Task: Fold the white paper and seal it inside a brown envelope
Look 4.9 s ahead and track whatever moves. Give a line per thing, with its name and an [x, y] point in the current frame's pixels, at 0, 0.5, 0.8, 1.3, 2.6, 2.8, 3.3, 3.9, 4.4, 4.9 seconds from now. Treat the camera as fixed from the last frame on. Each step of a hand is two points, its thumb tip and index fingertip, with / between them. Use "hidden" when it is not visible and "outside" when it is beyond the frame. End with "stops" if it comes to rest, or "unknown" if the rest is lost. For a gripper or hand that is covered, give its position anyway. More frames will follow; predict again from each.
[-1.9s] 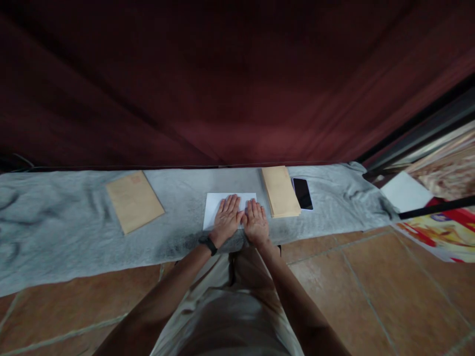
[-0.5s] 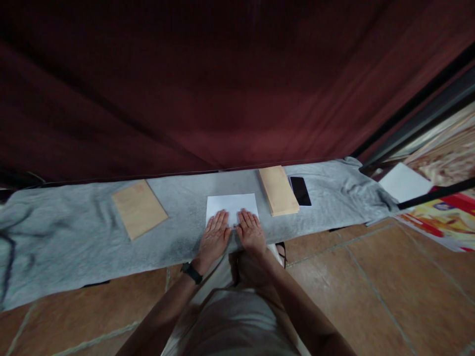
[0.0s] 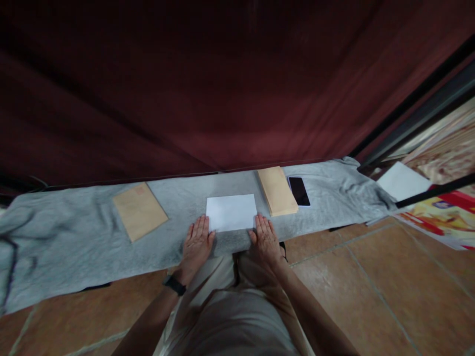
left hand: [212, 234]/[208, 218] [221, 206]/[222, 197] [224, 207]/[224, 198] [217, 210]/[212, 213] [214, 215]/[211, 210] [211, 218]/[208, 210] [227, 218]/[227, 207] [227, 209]/[225, 197] [217, 212]/[213, 199] [216, 212]/[213, 200]
right hand: [251, 233]/[256, 217] [255, 235]/[259, 219] [255, 234]/[260, 219] [256, 234]/[261, 218] [241, 226]/[236, 231] [243, 224]/[236, 225] [234, 225]/[233, 213] [239, 225]/[241, 212] [235, 214]/[235, 202] [237, 210]/[240, 198]

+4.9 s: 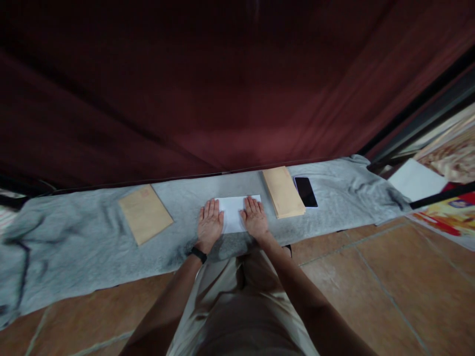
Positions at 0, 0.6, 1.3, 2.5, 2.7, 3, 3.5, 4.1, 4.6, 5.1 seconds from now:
white paper sheet: [238, 214] [238, 214] [237, 215] [233, 228] [232, 226] [233, 229] [235, 226] [234, 220] [233, 215] [233, 211]
left hand: [221, 214]/[217, 202] [214, 214]/[208, 203] [244, 207]/[243, 197] [219, 246]/[225, 240] [213, 244]/[220, 240] [217, 252]/[226, 240] [217, 239]/[230, 230] [223, 240]/[226, 241] [220, 223]/[219, 226] [218, 215]/[217, 218]
right hand: [242, 212]/[245, 200] [258, 225]/[263, 212] [260, 230]/[265, 216] [258, 241]/[249, 237] [255, 240]/[248, 234] [256, 239]/[244, 236] [257, 237]/[245, 229] [255, 234]/[251, 233] [252, 215]/[252, 217] [250, 208]/[252, 210]

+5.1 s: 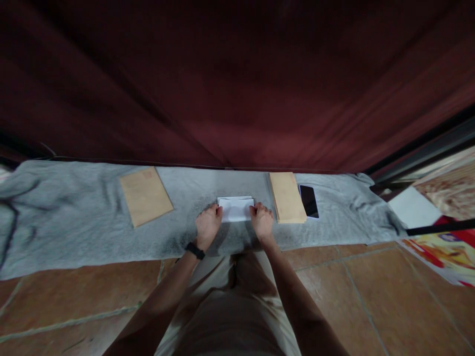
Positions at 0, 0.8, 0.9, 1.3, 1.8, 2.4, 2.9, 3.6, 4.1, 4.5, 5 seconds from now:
white paper sheet: [235, 209] [232, 209] [234, 207] [236, 209] [236, 209] [236, 209] [236, 209] [235, 210] [248, 195] [243, 207] [237, 212]
left hand: [220, 209]/[217, 213] [226, 206]/[224, 202] [236, 209]/[236, 200] [232, 213]/[228, 200] [225, 215]/[224, 201] [227, 214]/[224, 200] [244, 218]/[243, 204] [219, 223]/[229, 215] [221, 205]/[212, 189] [228, 213]/[224, 201] [219, 210]/[220, 196]
right hand: [252, 208]/[254, 210] [241, 213]/[244, 200] [242, 213]/[243, 201] [244, 213]/[246, 201] [230, 213]/[232, 201] [246, 212]/[250, 200] [249, 213]/[250, 201] [246, 217]/[247, 204] [250, 208]/[242, 203] [244, 217]/[238, 218] [241, 217]/[239, 206]

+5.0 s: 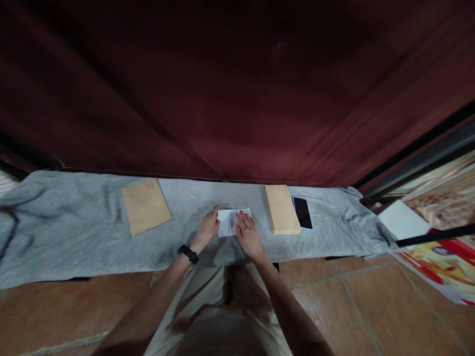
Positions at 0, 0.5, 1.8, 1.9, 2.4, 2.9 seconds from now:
brown envelope: [147, 206] [147, 206] [172, 215] [173, 216] [198, 228] [212, 248]
left hand: [217, 221]/[218, 207] [236, 228]/[231, 215] unknown
right hand: [238, 227]/[236, 216] [238, 228]/[236, 216] [235, 227]/[237, 216] [233, 229]/[235, 217] [227, 246]/[222, 241] [243, 251]/[238, 250]

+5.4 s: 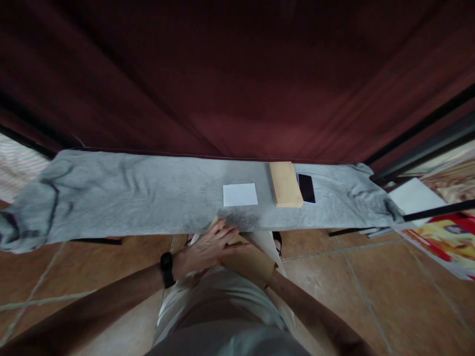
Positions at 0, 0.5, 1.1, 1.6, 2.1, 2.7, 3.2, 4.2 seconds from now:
white paper sheet: [240, 195] [240, 195] [240, 195] [240, 195] [239, 194] [251, 192] [249, 190] [238, 202]
brown envelope: [242, 254] [237, 244] [210, 220] [201, 207] [196, 205] [195, 204] [197, 205] [202, 205]
left hand: [225, 257]/[247, 245] [222, 252]/[240, 234] [213, 230]/[228, 213] [208, 218]/[212, 193] [205, 214]/[208, 191] [204, 215]/[206, 189] [205, 219]/[207, 189] [209, 218]/[213, 190]

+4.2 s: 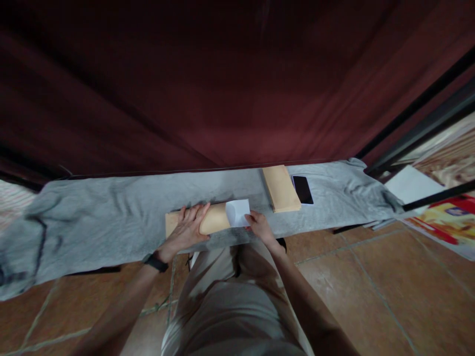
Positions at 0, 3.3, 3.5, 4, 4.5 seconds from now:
brown envelope: [198, 222] [239, 194] [236, 198] [232, 203] [231, 203]
left hand: [207, 234]/[207, 204] [231, 214]/[226, 202] [226, 215]/[224, 204] [220, 221]/[222, 212] [240, 195]/[241, 183]
right hand: [245, 215]/[245, 220] [240, 218]/[242, 220] [242, 226]/[243, 227] stops

